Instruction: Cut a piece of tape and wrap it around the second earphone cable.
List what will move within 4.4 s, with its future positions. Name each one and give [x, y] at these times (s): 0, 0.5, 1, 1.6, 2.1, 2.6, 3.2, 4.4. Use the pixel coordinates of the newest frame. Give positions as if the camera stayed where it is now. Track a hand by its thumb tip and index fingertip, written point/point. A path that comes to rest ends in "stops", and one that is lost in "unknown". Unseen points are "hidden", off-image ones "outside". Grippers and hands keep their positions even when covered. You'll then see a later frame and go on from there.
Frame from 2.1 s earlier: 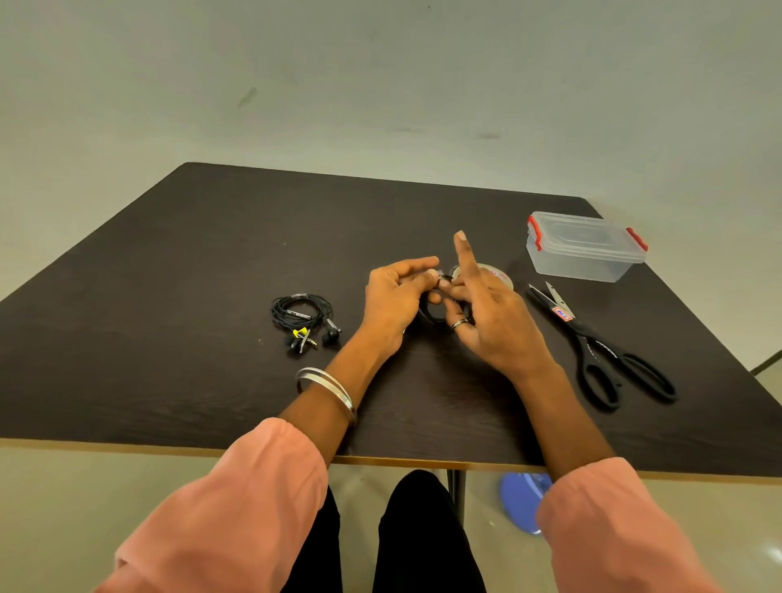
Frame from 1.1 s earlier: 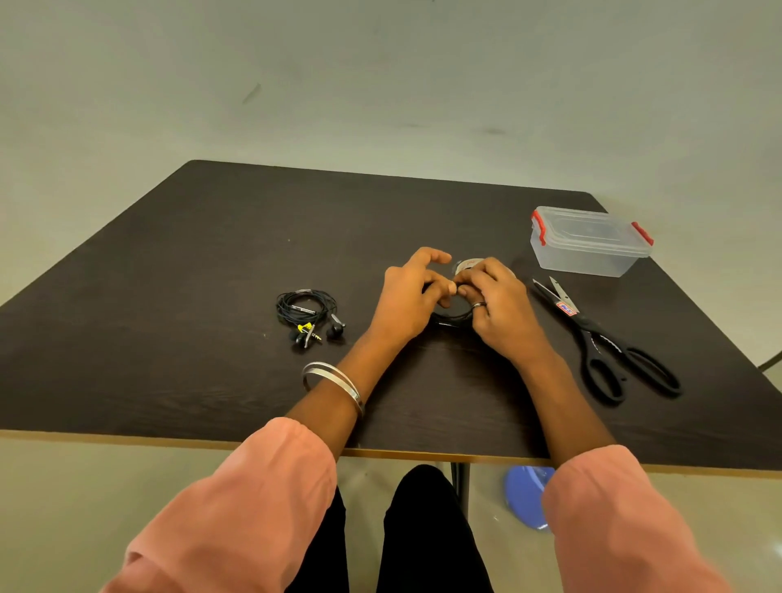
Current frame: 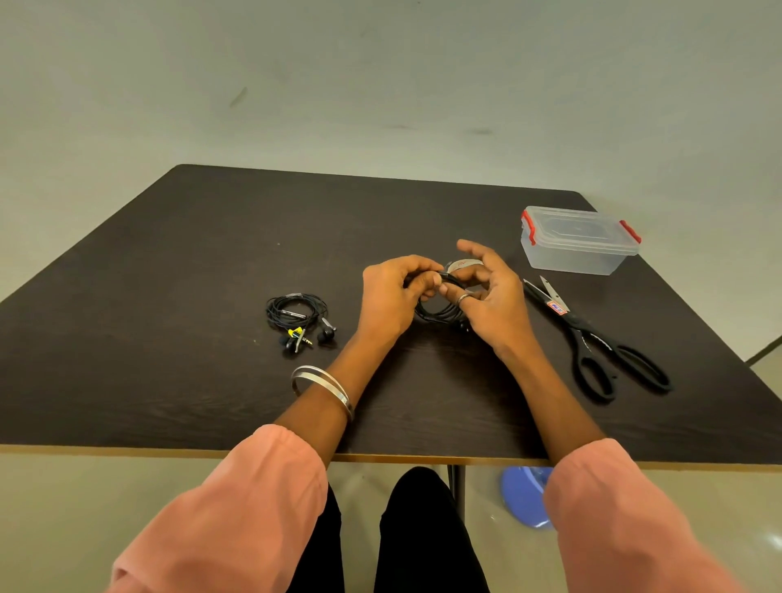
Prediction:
black coiled earphones: [440, 302] [439, 303] [437, 305] [440, 302] [445, 306] [441, 307] [441, 300] [400, 323]
left hand: [432, 273]/[438, 267] [430, 272]/[439, 270] [434, 275]/[444, 279] [431, 275]/[437, 267] [434, 274]/[441, 267] [427, 271]/[433, 282] [424, 266]/[431, 271] [388, 295]/[388, 296]
right hand: [438, 285]/[456, 243] [447, 288]/[455, 247] [463, 277]/[467, 242] [441, 283]/[484, 233] [455, 270]/[482, 232] [450, 286]/[461, 233] [464, 263]/[464, 245] [407, 302]/[411, 306]

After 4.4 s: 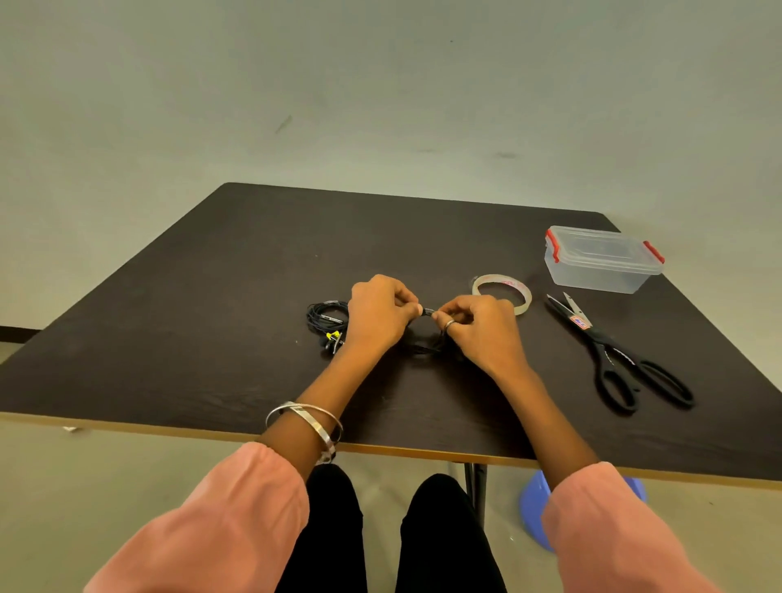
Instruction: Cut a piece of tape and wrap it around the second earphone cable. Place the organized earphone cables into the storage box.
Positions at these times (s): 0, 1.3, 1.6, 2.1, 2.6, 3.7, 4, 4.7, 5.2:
black coiled earphones: [426, 333] hidden [441, 347] stops
clear box with red latches: [601, 269] [599, 268] [580, 243] [417, 243] [380, 269] [359, 266] stops
clear plastic lid: [604, 248] [606, 244] [588, 216] [420, 216] [379, 244] [356, 238] [372, 196] [433, 246] [433, 244]
left hand: [419, 304]/[418, 305] [561, 246]/[551, 242] [539, 217]/[526, 218] [370, 205]/[367, 219] [329, 239]/[330, 257] [342, 278]/[304, 219] [342, 281]/[301, 226] [340, 284]/[310, 228] [310, 248]/[290, 227]
right hand: [436, 312]/[439, 315] [646, 255]/[658, 263] [623, 226]/[632, 237] [472, 216]/[470, 242] [439, 254]/[432, 268] [392, 268]/[396, 241] [420, 218]/[414, 227] [471, 251]/[469, 265] [438, 285]/[430, 286]

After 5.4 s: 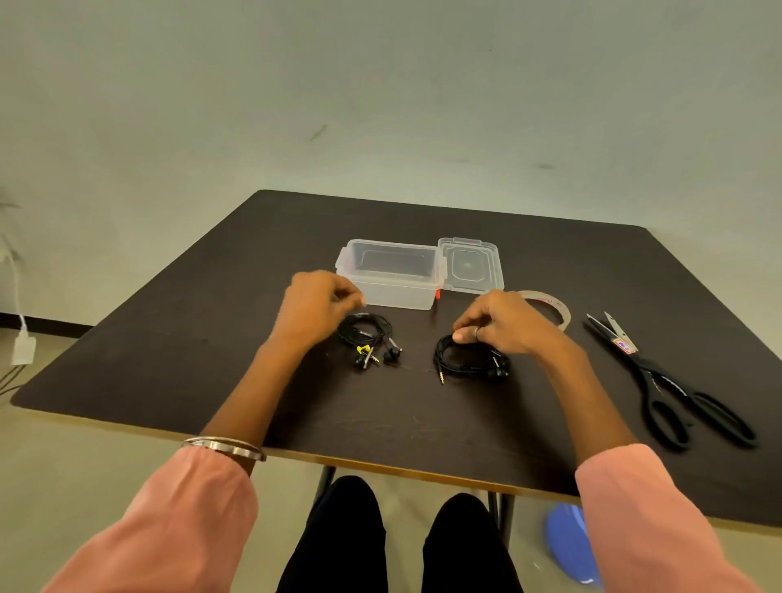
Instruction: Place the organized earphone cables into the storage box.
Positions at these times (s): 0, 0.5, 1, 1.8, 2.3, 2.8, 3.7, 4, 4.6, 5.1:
black coiled earphones: [469, 357] [463, 343] [456, 240] [451, 243] [396, 261] [405, 277] [409, 277] [409, 277] [409, 277] hidden
black earphones with yellow tag: [368, 336] [367, 334] [383, 225] [377, 283] [377, 283] [377, 283] [377, 283] [377, 283] [377, 283] hidden
clear plastic lid: [470, 265] [470, 265] [470, 265] [470, 265] [470, 265] [470, 265] [477, 257] [480, 218] [400, 223] [388, 252]
left hand: [360, 295]/[361, 295] [364, 310]/[357, 310] [386, 197]/[372, 200] [358, 259]/[348, 247] [350, 239]/[346, 236] [347, 238]/[346, 239] [446, 229]/[447, 235] [453, 174]/[443, 201] [361, 214]/[362, 221] [345, 256]/[350, 253]
right hand: [457, 336]/[451, 329] [459, 325]/[456, 319] [461, 220]/[465, 210] [454, 215]/[456, 209] [408, 238]/[408, 242] [415, 259]/[431, 242] [495, 272]/[500, 265] [501, 235]/[516, 200] [436, 263]/[416, 236] [425, 284]/[404, 271]

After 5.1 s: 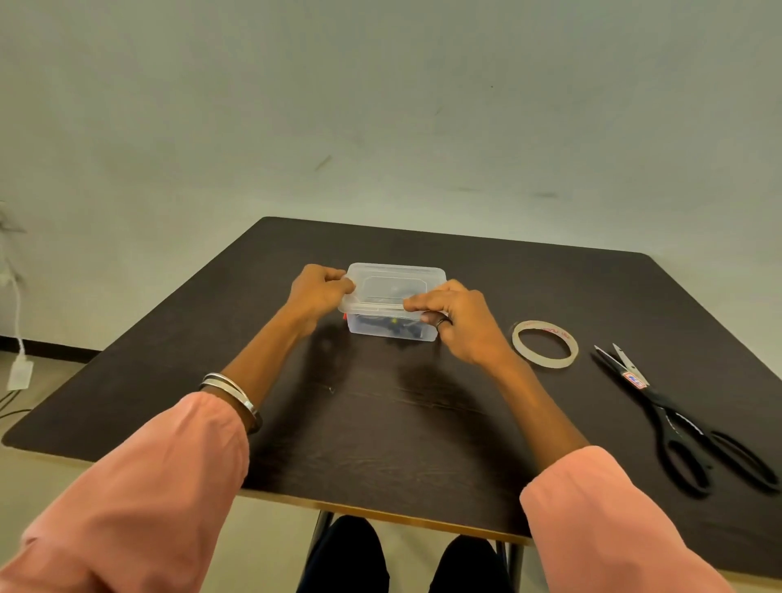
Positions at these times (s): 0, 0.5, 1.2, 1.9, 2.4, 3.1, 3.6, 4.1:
clear box with red latches: [393, 312] [394, 314] [395, 314] [397, 313] [516, 277] [646, 313] [657, 315] [657, 315]
clear plastic lid: [393, 286] [396, 290] [397, 290] [398, 290] [527, 253] [656, 290] [663, 294] [663, 294]
roll of tape: [545, 344] [545, 344] [545, 344] [545, 344] [545, 344] [545, 344] [546, 345] [643, 383]
black-handled scissors: [663, 408] [663, 408] [663, 408] [663, 408] [663, 408] [663, 408] [661, 409] [753, 436]
left hand: [349, 286]/[354, 284] [353, 283]/[354, 281] [352, 278]/[347, 287] [353, 277]/[350, 285] [452, 222]/[477, 253] [605, 245]/[603, 282] [572, 368]/[551, 355] [652, 398]/[644, 395]
right hand: [430, 316]/[409, 303] [440, 296]/[451, 297] [438, 296]/[450, 312] [438, 292]/[444, 305] [572, 267]/[578, 260] [708, 303]/[713, 299] [624, 379]/[652, 388] [700, 395]/[729, 410]

